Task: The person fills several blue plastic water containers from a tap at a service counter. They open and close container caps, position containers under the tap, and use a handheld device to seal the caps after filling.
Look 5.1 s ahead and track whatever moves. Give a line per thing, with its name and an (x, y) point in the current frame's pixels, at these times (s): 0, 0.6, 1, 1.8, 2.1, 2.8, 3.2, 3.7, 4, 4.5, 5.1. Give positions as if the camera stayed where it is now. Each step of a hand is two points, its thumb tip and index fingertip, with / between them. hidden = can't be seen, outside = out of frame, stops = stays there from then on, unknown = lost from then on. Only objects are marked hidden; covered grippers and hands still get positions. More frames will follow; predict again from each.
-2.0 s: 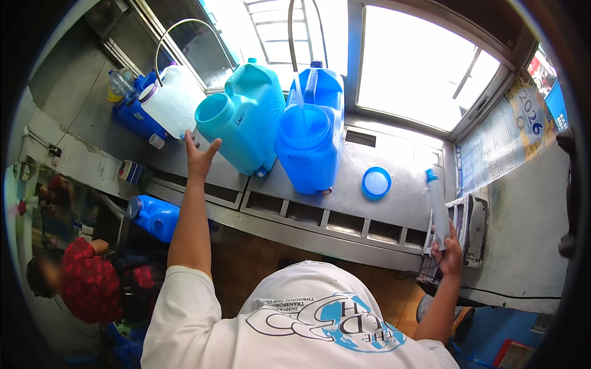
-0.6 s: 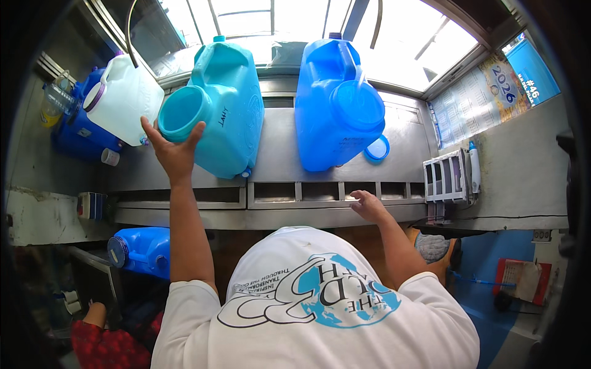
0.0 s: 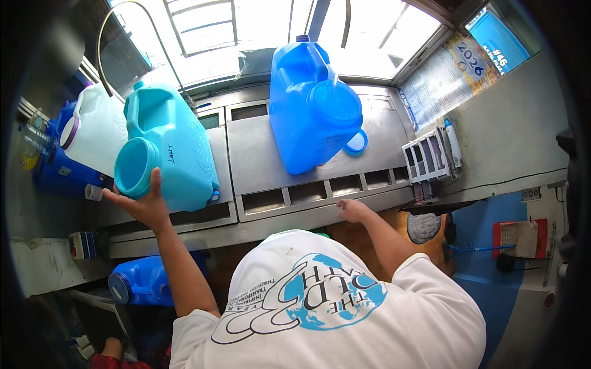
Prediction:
teal water container: (166, 149) (167, 143) (167, 143) (167, 143) (167, 143) (167, 143) (171, 140) (179, 146) (216, 143) (248, 134) (246, 128)
right hand: (339, 215)/(338, 206) (413, 104)/(407, 83) unknown

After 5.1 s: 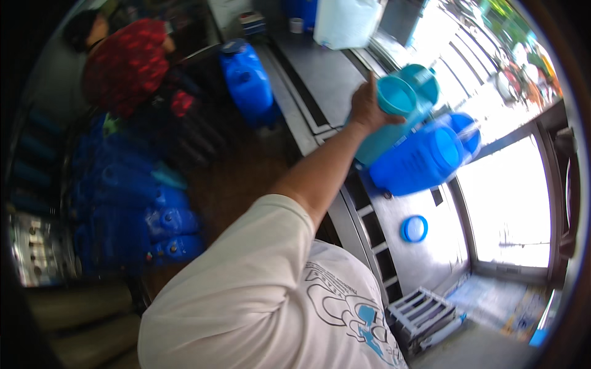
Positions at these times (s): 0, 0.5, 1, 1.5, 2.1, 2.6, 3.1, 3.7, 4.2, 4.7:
teal water container: (399, 111) (394, 106) (386, 99) stops
purple plastic seal: hidden (357, 355) (353, 251) (354, 180) (338, 182) (328, 193) (334, 185) (333, 180) (331, 180) (355, 166)
left hand: (403, 124)/(369, 70) (398, 106)/(370, 53) (387, 100)/(367, 49) (320, 126)/(319, 125) (340, 170)/(341, 172) (329, 184)/(334, 185) (336, 178)/(338, 175) (329, 175)/(323, 177) (324, 180)/(319, 184) (333, 170)/(327, 171)
right hand: (407, 317)/(402, 319) (362, 359)/(355, 359) (354, 253)/(351, 249) (353, 186)/(354, 181) (343, 182)/(346, 181) (332, 192)/(332, 191) (341, 183)/(343, 184) (340, 182)/(340, 184) (339, 181)/(338, 182) (354, 168)/(353, 170)

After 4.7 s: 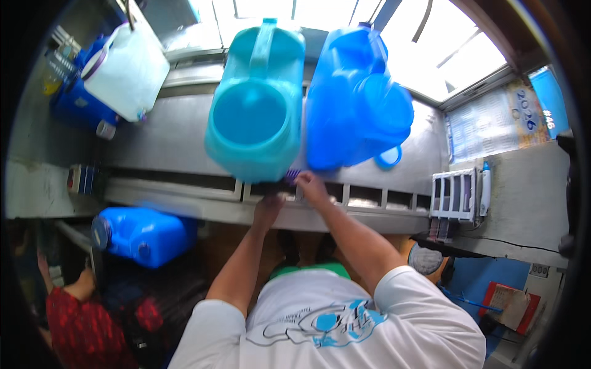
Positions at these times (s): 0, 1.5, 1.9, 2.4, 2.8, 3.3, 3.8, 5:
white and blue heat gun: (486, 189) (479, 183) (481, 187) (401, 204) (325, 206) (313, 205) (309, 205) (303, 212)
left hand: (283, 200)/(279, 204) (255, 182)/(266, 178) (260, 178)/(268, 177) (260, 179)/(267, 175) (265, 179)/(274, 178) (270, 176)/(279, 175) stops
right hand: (294, 179)/(295, 179) (474, 203)/(485, 202) (477, 199)/(478, 200) (411, 219)/(401, 212) (347, 220)/(335, 206) (330, 221)/(328, 205) (323, 230)/(322, 212) (317, 231)/(314, 216)

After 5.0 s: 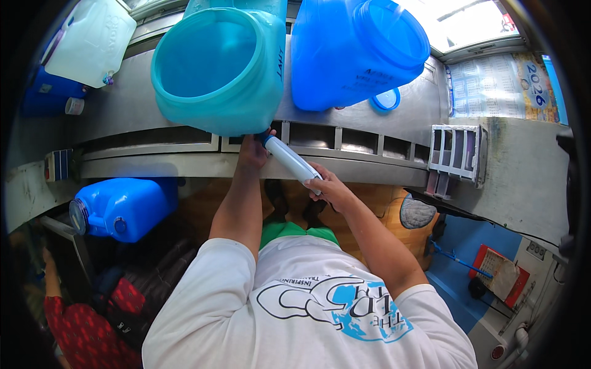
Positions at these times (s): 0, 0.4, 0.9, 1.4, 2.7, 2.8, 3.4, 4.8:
white and blue heat gun: (291, 161) (305, 152) (311, 142) (310, 142) (257, 174) (256, 176) (255, 171) (490, 169)
left hand: (253, 124)/(262, 125) (251, 125)/(258, 128) (245, 124)/(254, 127) (241, 124)/(249, 125) (222, 195)/(220, 190) (222, 197)/(220, 192) (223, 197)/(220, 189) (181, 143)/(164, 139)
right hand: (307, 182)/(303, 165) (314, 172)/(310, 156) (319, 161)/(311, 147) (319, 164)/(311, 146) (257, 193)/(275, 175) (256, 193)/(274, 175) (256, 184)/(275, 167) (482, 176)/(478, 170)

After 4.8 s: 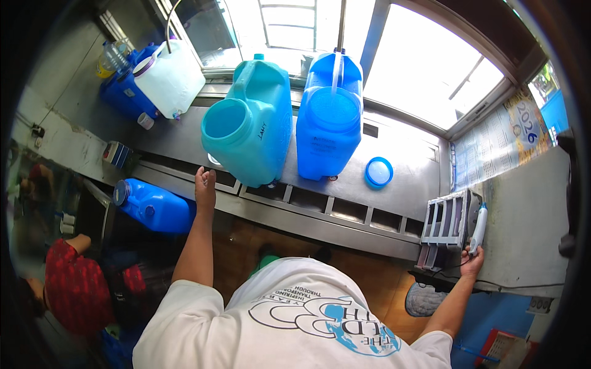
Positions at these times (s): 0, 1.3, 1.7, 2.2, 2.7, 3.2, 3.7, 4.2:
teal water container: (249, 122) (249, 122) (249, 122) (249, 122) (249, 122) (243, 106) (217, 98) (218, 95)
purple plastic seal: (272, 184) hidden hidden hidden hidden hidden (248, 153) (239, 153)
white round lid: (213, 160) (230, 154) (231, 154) (211, 120) (235, 109) (212, 108) (191, 92) (183, 93)
left hand: (214, 171)/(205, 166) (230, 171)/(230, 169) (229, 179)/(230, 167) (203, 129)/(203, 127) (230, 105)/(236, 91) (212, 144)/(224, 102) (187, 117)/(190, 81) (175, 110)/(171, 85)
right hand: (480, 246)/(477, 241) (350, 232)/(354, 223) (330, 222)/(334, 214) (334, 229)/(339, 222) (304, 202)/(312, 191) (251, 154)/(275, 136) (232, 153)/(245, 139) (335, 212)/(345, 206)

